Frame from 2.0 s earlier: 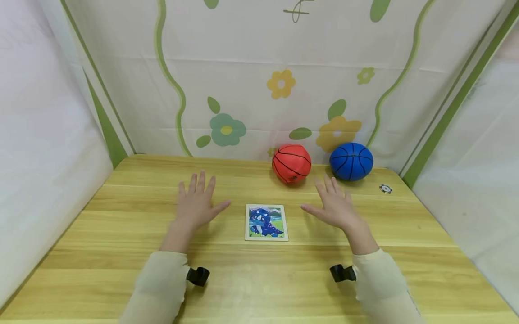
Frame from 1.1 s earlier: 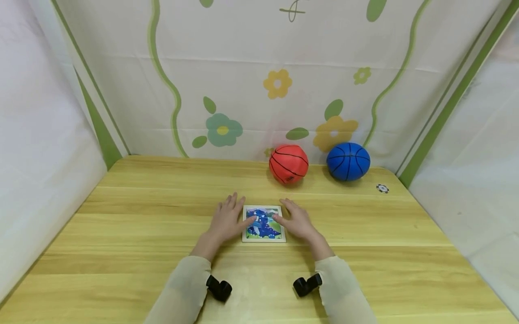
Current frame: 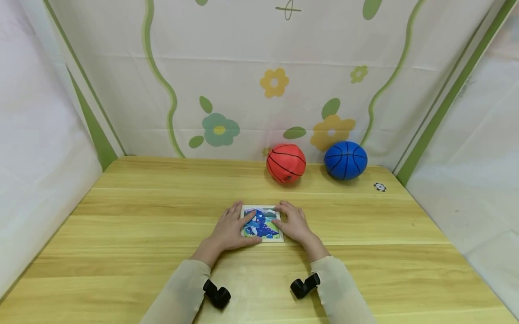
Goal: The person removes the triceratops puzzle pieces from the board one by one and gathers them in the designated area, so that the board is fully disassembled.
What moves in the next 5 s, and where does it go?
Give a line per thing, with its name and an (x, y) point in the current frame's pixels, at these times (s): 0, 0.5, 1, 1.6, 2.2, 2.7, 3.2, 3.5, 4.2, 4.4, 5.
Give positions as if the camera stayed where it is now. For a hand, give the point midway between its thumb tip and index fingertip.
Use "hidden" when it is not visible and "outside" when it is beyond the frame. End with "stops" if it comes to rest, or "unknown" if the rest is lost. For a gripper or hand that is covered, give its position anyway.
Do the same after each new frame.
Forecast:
puzzle corner piece with grey-green mountain: (271, 214) (271, 213) (271, 212) (272, 211) (303, 206) (332, 204) (336, 210) stops
right hand: (273, 217) (273, 216) (273, 212) (275, 209) (307, 204) (336, 204) (342, 209) (341, 209) (324, 200) (303, 202) (268, 216)

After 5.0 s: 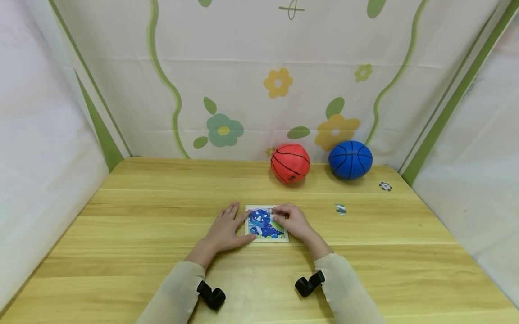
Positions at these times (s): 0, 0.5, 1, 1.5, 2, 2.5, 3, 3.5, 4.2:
blue and white puzzle edge piece: (265, 213) (265, 213) (265, 213) (265, 212) (265, 211) (266, 209) (299, 202) (325, 201) (323, 207)
right hand: (273, 216) (271, 217) (270, 216) (269, 215) (266, 213) (269, 211) (304, 204) (330, 203) (328, 208)

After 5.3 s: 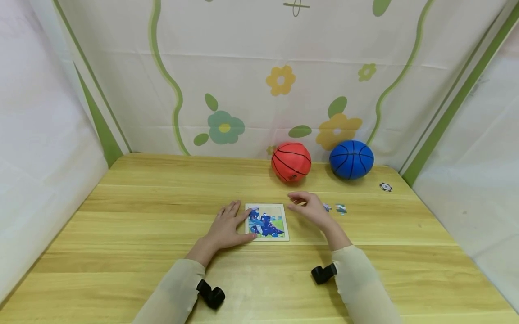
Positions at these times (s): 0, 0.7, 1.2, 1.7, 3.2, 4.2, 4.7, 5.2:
lilac and blue puzzle corner piece: (255, 212) (255, 212) (254, 212) (254, 211) (306, 198) (304, 206) stops
right hand: (288, 201) (258, 217) (257, 217) (256, 215) (310, 199) (309, 205) (306, 202) (282, 220)

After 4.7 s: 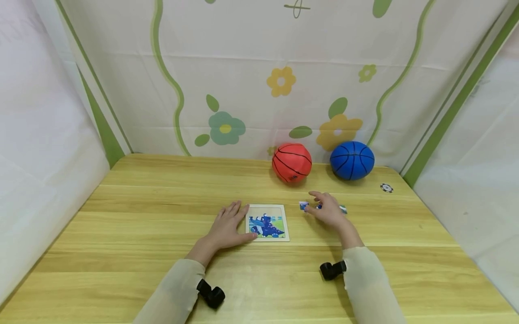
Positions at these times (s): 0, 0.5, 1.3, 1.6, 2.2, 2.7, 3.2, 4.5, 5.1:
light green and blue puzzle edge piece: (278, 222) (278, 222) (278, 222) (278, 222) (278, 221) (308, 211) (344, 217) (346, 224) (346, 224)
left hand: (252, 221) (261, 227) (262, 230) unknown
right hand: (307, 203) (283, 220) (279, 224) (279, 224) (281, 221) (312, 213) (350, 219) (340, 214) (280, 217)

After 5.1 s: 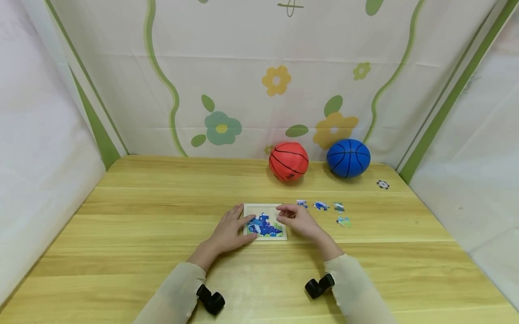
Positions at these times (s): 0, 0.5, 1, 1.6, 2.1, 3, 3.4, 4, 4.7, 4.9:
dark blue puzzle piece: (264, 221) (264, 221) (264, 220) (264, 220) (292, 209) (327, 217) stops
right hand: (277, 216) (266, 223) (266, 222) (266, 221) (296, 210) (332, 218) (329, 219) (330, 216) (277, 212) (265, 217)

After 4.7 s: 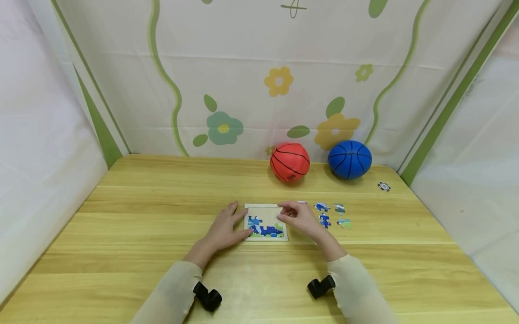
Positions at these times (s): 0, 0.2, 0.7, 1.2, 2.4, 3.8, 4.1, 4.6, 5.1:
light blue puzzle edge piece: (255, 221) (255, 221) (255, 221) (255, 220) (305, 210) (307, 218) stops
right hand: (278, 213) (266, 217) (256, 223) (255, 222) (308, 213) (307, 217) (288, 227) (279, 235) (279, 234)

